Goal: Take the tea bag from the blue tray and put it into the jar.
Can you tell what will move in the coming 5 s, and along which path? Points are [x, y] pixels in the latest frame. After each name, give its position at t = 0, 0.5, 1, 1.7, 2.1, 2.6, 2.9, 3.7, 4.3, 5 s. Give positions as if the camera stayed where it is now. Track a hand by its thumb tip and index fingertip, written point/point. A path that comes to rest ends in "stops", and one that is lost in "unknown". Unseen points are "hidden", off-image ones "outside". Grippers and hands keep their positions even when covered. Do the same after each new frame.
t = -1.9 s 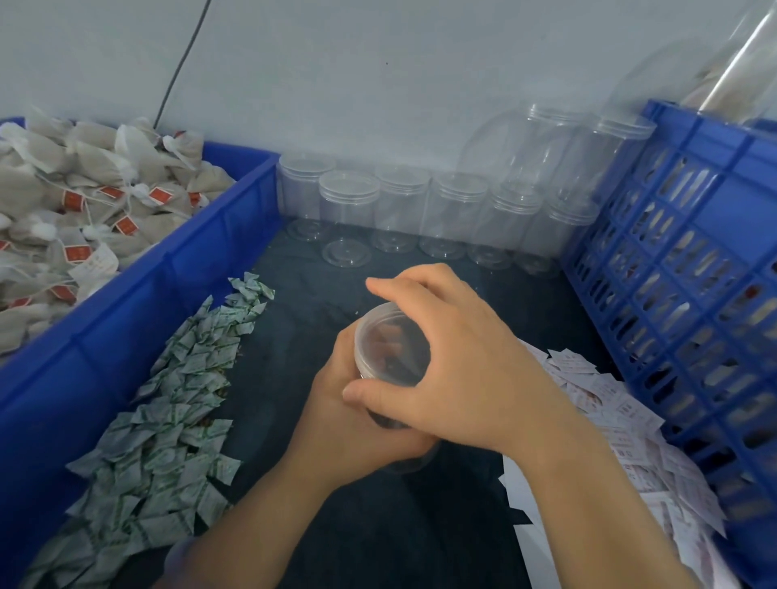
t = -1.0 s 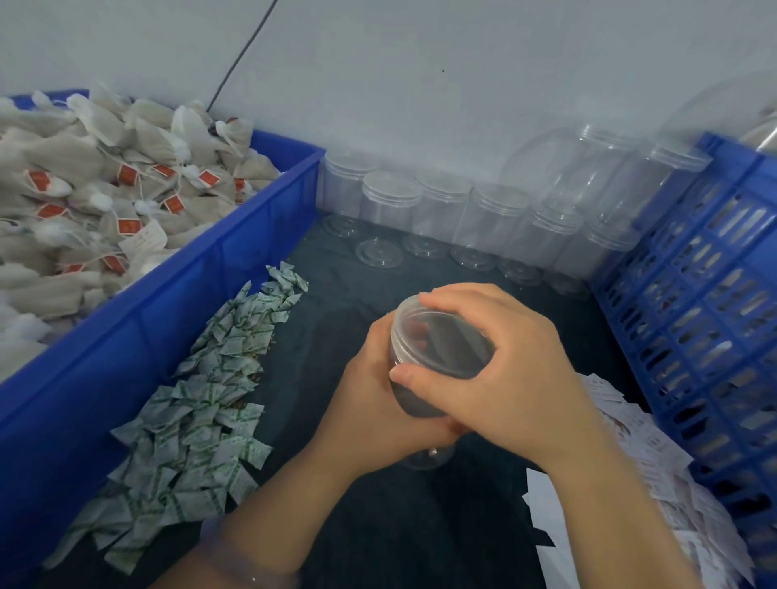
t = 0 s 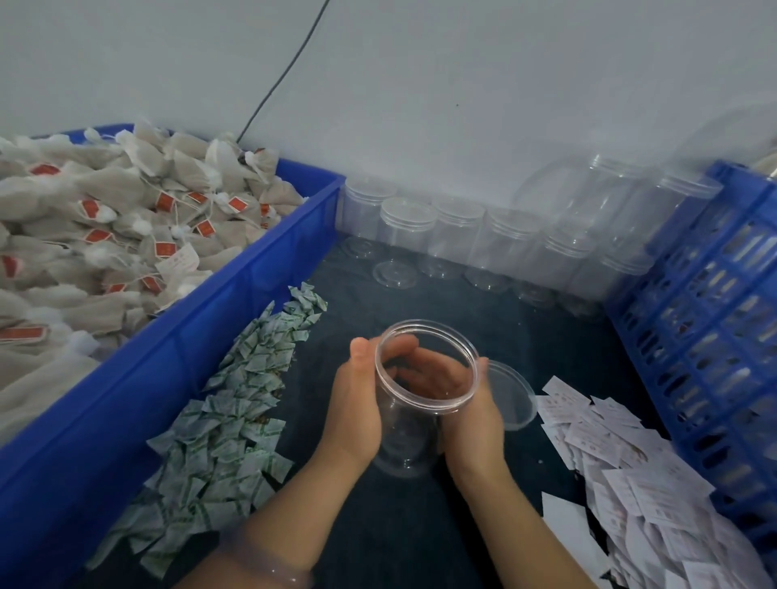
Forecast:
clear plastic jar: [418, 401] [375, 366] [320, 366] stops
white tea bag with red tag: hidden hidden hidden [274, 262] [262, 394] [262, 394] [262, 394] [262, 394] [262, 394] hidden
white tea bag with red tag: hidden hidden hidden hidden hidden [205, 260] [191, 228] [313, 372] stops
white tea bag with red tag: hidden hidden hidden hidden hidden hidden hidden [196, 293] [309, 314] [282, 409]
left hand: [368, 329]/[424, 338] [359, 173]/[407, 162] [183, 305]/[219, 295] [295, 214]/[298, 201] [197, 279]/[222, 267] [188, 232]/[185, 243] [177, 195]/[185, 191] [175, 312]/[204, 296] [279, 225]/[301, 218] [226, 285]/[244, 275]
right hand: [469, 355]/[403, 362] [415, 322]/[373, 325] [381, 323]/[319, 329] [367, 326]/[318, 335] [377, 324]/[316, 331] stops

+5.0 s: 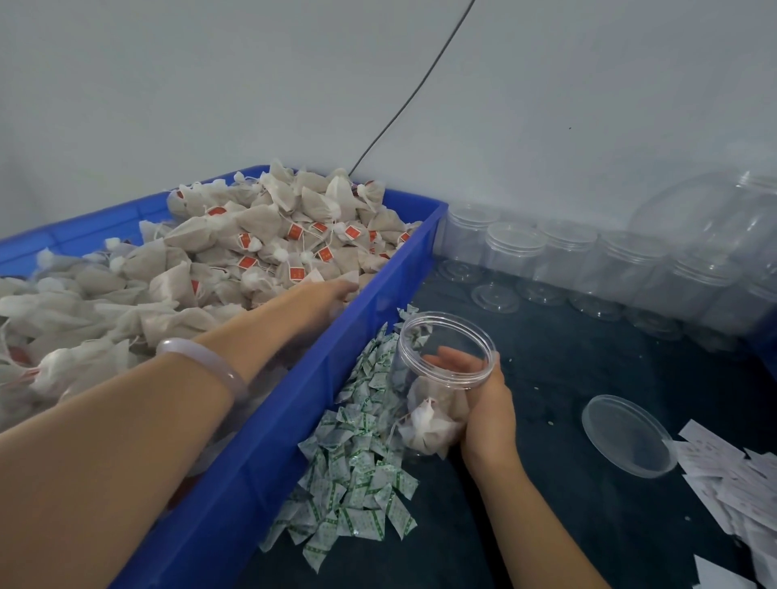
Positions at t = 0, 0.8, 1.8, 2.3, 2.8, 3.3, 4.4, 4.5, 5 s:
clear plastic jar: [438, 385] [437, 387] [435, 388] [435, 388] [433, 387] [435, 389] [558, 446] stops
white tea bag with red tag: hidden [471, 344] [453, 373] [452, 397] [452, 397] [452, 397] hidden hidden hidden
white tea bag with red tag: hidden hidden hidden hidden [340, 266] [435, 358] [581, 464] stops
left hand: [349, 306]/[362, 298] [454, 282]/[452, 247] [329, 315]/[338, 299] [307, 320]/[309, 317] [322, 247]/[320, 253] [442, 332]/[447, 333] [421, 357]/[421, 342] [401, 370]/[402, 355] [390, 347]/[392, 343]
right hand: [488, 348]/[434, 351] [475, 350]/[433, 358] [475, 323]/[458, 363] [492, 285]/[459, 338] [495, 344]/[423, 350] [491, 342]/[420, 356] [639, 413]/[557, 411] [630, 411]/[552, 409] [634, 410]/[550, 405]

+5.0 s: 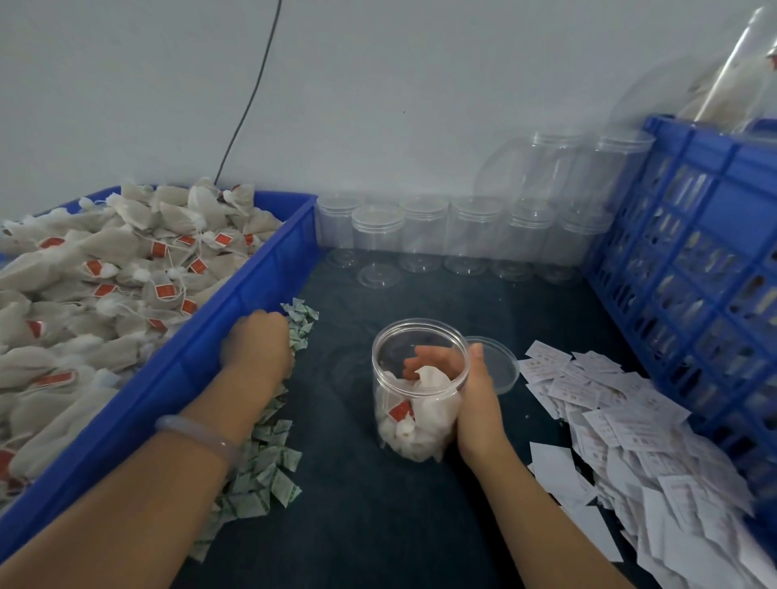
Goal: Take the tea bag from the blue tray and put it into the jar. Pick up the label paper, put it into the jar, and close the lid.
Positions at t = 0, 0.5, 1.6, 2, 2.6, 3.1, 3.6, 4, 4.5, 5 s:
clear plastic jar: [419, 391] [421, 391] [422, 388] [422, 388] [419, 392] [421, 392] [417, 394] [417, 400] [419, 386] [402, 387]
clear round jar lid: [488, 366] [488, 366] hidden hidden [440, 324] [422, 349] [406, 346] [401, 353] [438, 314] [399, 348]
small green and white sachet: hidden [390, 295] [408, 372] [408, 372] [408, 372] hidden hidden hidden hidden hidden
left hand: [272, 341]/[274, 337] [401, 306]/[394, 286] [362, 334]/[417, 336] [366, 338]/[422, 338] [364, 333]/[421, 336] [358, 334]/[418, 340] [358, 329]/[416, 340] [362, 339]/[413, 357] [358, 326]/[411, 344] [349, 330]/[402, 346]
right hand: [466, 341]/[408, 355] [470, 339]/[412, 357] [468, 331]/[453, 327] [435, 372]/[451, 344] [462, 297]/[439, 289] [433, 326]/[404, 310] [363, 385]/[354, 319] [361, 390]/[353, 336] [399, 331]/[397, 271] [359, 370]/[356, 323]

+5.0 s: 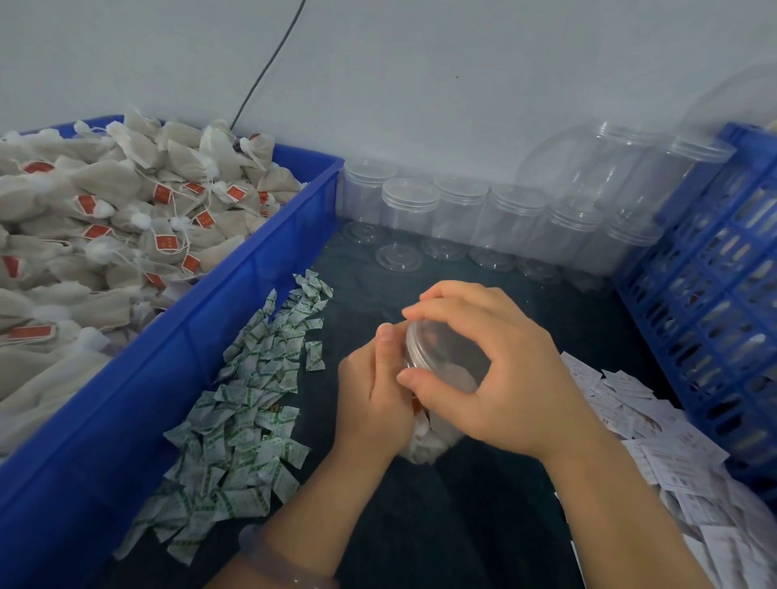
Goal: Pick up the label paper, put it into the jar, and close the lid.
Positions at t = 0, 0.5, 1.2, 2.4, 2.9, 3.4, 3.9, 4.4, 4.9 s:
clear plastic jar: [438, 395] [430, 396] [436, 404] [447, 404] [456, 419] [453, 409] [443, 399] [451, 403] [449, 401]
clear round jar lid: [453, 355] [440, 353] [443, 360] [464, 360] [503, 338] [462, 364] [451, 354] [459, 359] [457, 357]
left hand: [387, 321]/[446, 348] [369, 323]/[429, 364] [376, 331]/[435, 374] [385, 329]/[446, 362] [403, 332]/[453, 372] [392, 334]/[450, 377] [393, 322]/[453, 364] [400, 323]/[460, 343] [404, 351]/[442, 375]
right hand: [401, 373]/[397, 315] [381, 372]/[380, 319] [383, 380]/[375, 328] [433, 419]/[413, 324] [449, 383]/[431, 286] [410, 410]/[402, 327] [399, 379]/[395, 302] [419, 403]/[389, 330] [411, 405]/[382, 351]

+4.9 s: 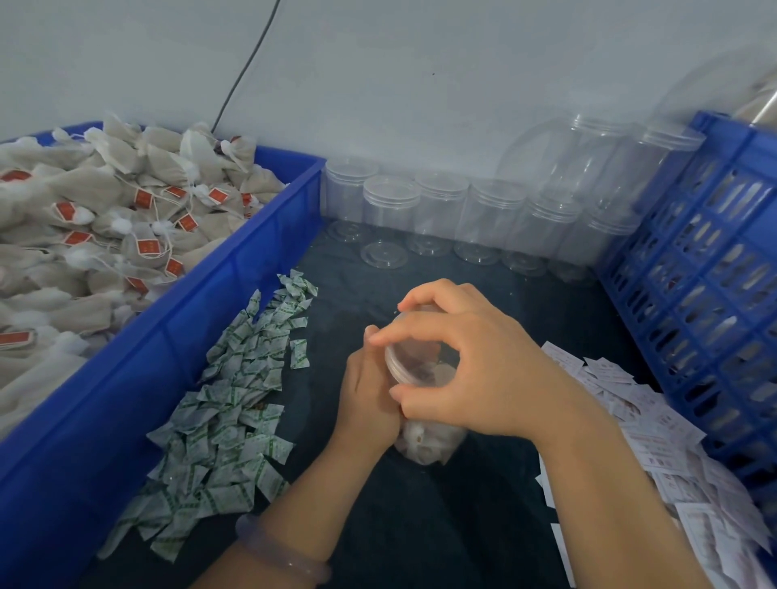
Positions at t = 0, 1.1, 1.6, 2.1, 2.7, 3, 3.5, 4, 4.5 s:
clear plastic jar: [430, 392] [419, 390] [423, 386] [424, 387] [425, 397] [423, 389] [424, 392] [424, 432] [426, 397]
clear round jar lid: [431, 347] [423, 346] [428, 340] [429, 345] [427, 356] [426, 346] [428, 349] [426, 383] [430, 350]
left hand: [386, 345]/[422, 367] [365, 306]/[427, 334] [359, 314]/[425, 347] [359, 319]/[424, 355] [372, 322]/[433, 348] [355, 329]/[412, 372] [361, 319]/[411, 373] [401, 365]/[418, 365] [385, 304]/[442, 345]
right hand: [387, 396]/[358, 344] [393, 400]/[386, 298] [388, 384]/[404, 297] [383, 386]/[383, 309] [386, 405]/[371, 323] [373, 375]/[378, 301] [368, 380]/[364, 302] [398, 442]/[354, 367] [365, 368]/[388, 300]

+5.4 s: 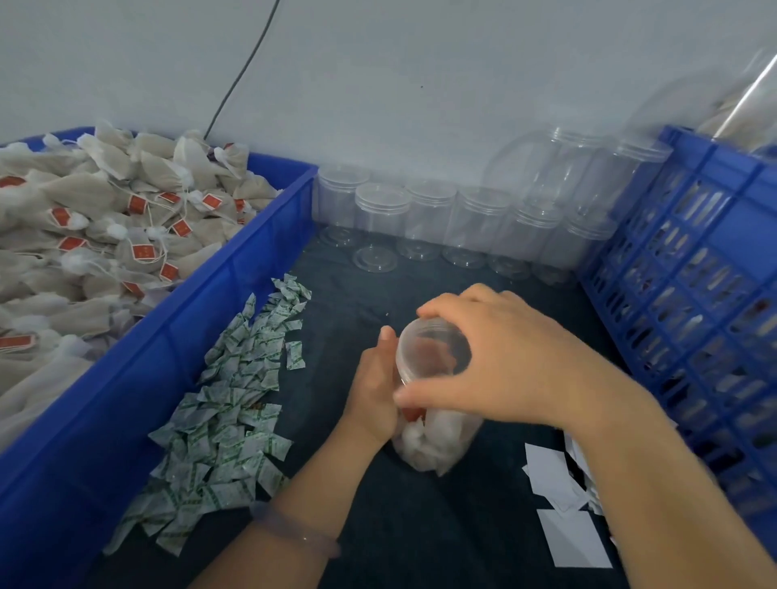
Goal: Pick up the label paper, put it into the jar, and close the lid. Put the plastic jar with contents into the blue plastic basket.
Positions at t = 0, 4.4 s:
clear plastic jar: [436, 401] outside
clear round jar lid: [442, 356] outside
right hand: [385, 392]/[409, 320] outside

